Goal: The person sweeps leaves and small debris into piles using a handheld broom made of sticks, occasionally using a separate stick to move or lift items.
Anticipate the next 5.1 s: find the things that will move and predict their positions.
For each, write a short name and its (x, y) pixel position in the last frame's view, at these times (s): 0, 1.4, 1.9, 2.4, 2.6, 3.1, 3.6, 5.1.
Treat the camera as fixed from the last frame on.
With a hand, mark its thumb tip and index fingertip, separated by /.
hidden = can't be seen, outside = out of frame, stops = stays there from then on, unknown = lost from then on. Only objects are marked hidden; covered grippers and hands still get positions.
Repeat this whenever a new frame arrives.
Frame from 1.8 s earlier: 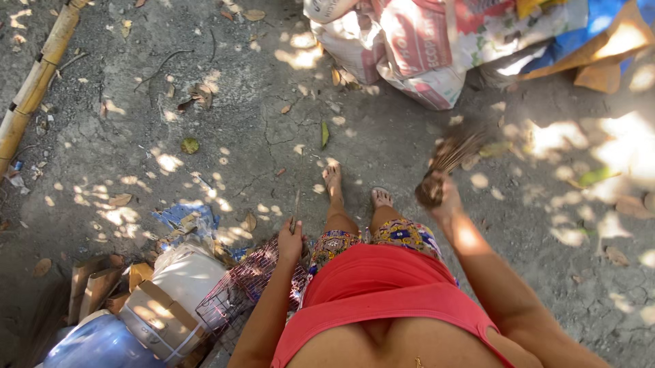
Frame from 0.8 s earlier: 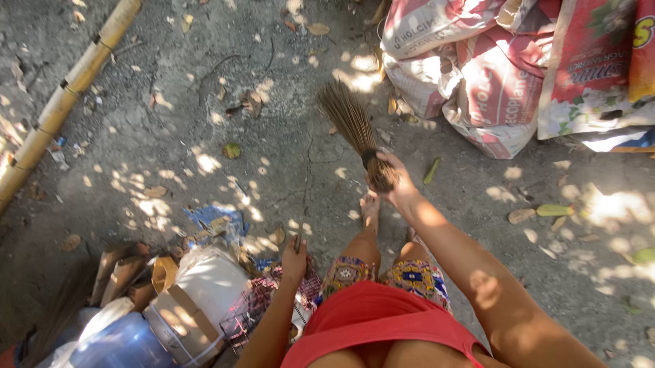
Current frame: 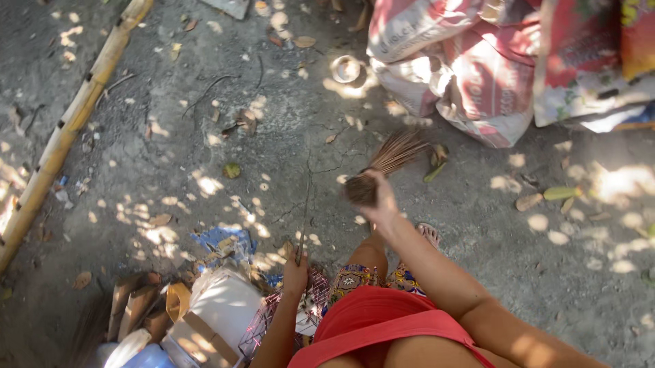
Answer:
handheld stick broom: (385, 166) (498, 227) (533, 218) (624, 279) outside outside outside outside
thin wooden stick: (304, 227) (331, 211) (374, 199) (476, 184) (510, 180) (580, 173) outside outside
left hand: (306, 254)/(298, 249) (326, 231)/(322, 221) (367, 218)/(361, 210) (463, 204)/(452, 192) (493, 201)/(479, 186) (567, 184)/(551, 173) (637, 157)/(617, 148) outside
right hand: (369, 175)/(365, 177) (491, 247)/(481, 244) (540, 244)/(524, 239) (632, 303)/(613, 303) outside outside outside outside

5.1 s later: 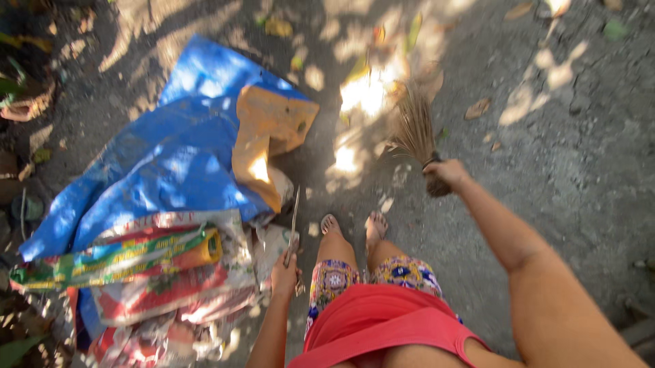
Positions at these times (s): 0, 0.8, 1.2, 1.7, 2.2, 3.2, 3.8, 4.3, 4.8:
handheld stick broom: (423, 141) (379, 89) (329, 106) (359, 77) (348, 51) outside outside outside outside
thin wooden stick: (293, 227) (280, 148) (266, 126) (278, 105) (284, 81) (246, 34) (224, 6) outside outside
curled yellow leaf: (278, 28) (278, 28) (278, 28) (278, 28) (278, 28) (278, 28) (284, 6) hidden hidden
left hand: (295, 255)/(292, 247) (283, 168)/(281, 168) (270, 145)/(266, 144) (282, 125)/(275, 127) (291, 99)/(282, 105) (252, 49)/(247, 55) (225, 20)/(223, 28) outside/(227, 4) outside
right hand: (425, 170)/(432, 173) (377, 123)/(382, 125) (345, 111)/(352, 116) (387, 82)/(387, 93) (365, 63)/(366, 73) outside outside outside outside

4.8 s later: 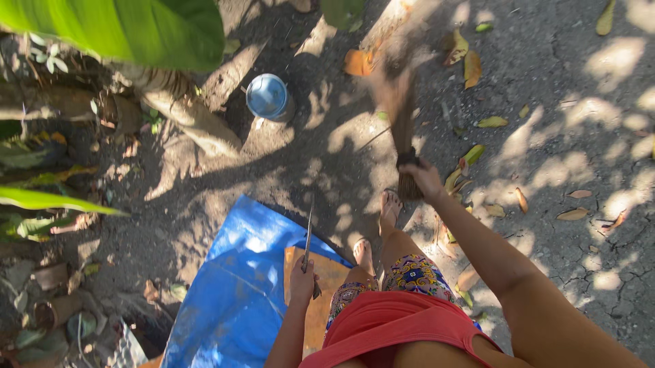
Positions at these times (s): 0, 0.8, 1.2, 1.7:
handheld stick broom: (402, 133) (522, 216) (453, 280) (474, 173)
thin wooden stick: (308, 235) (341, 160) (358, 137) (368, 132)
left hand: (313, 260)/(307, 254) (333, 179)/(330, 175) (333, 156)/(332, 147) (342, 149)/(339, 139)
right hand: (404, 169)/(408, 163) (479, 278)/(485, 279) (459, 270)/(448, 267) (426, 225)/(427, 225)

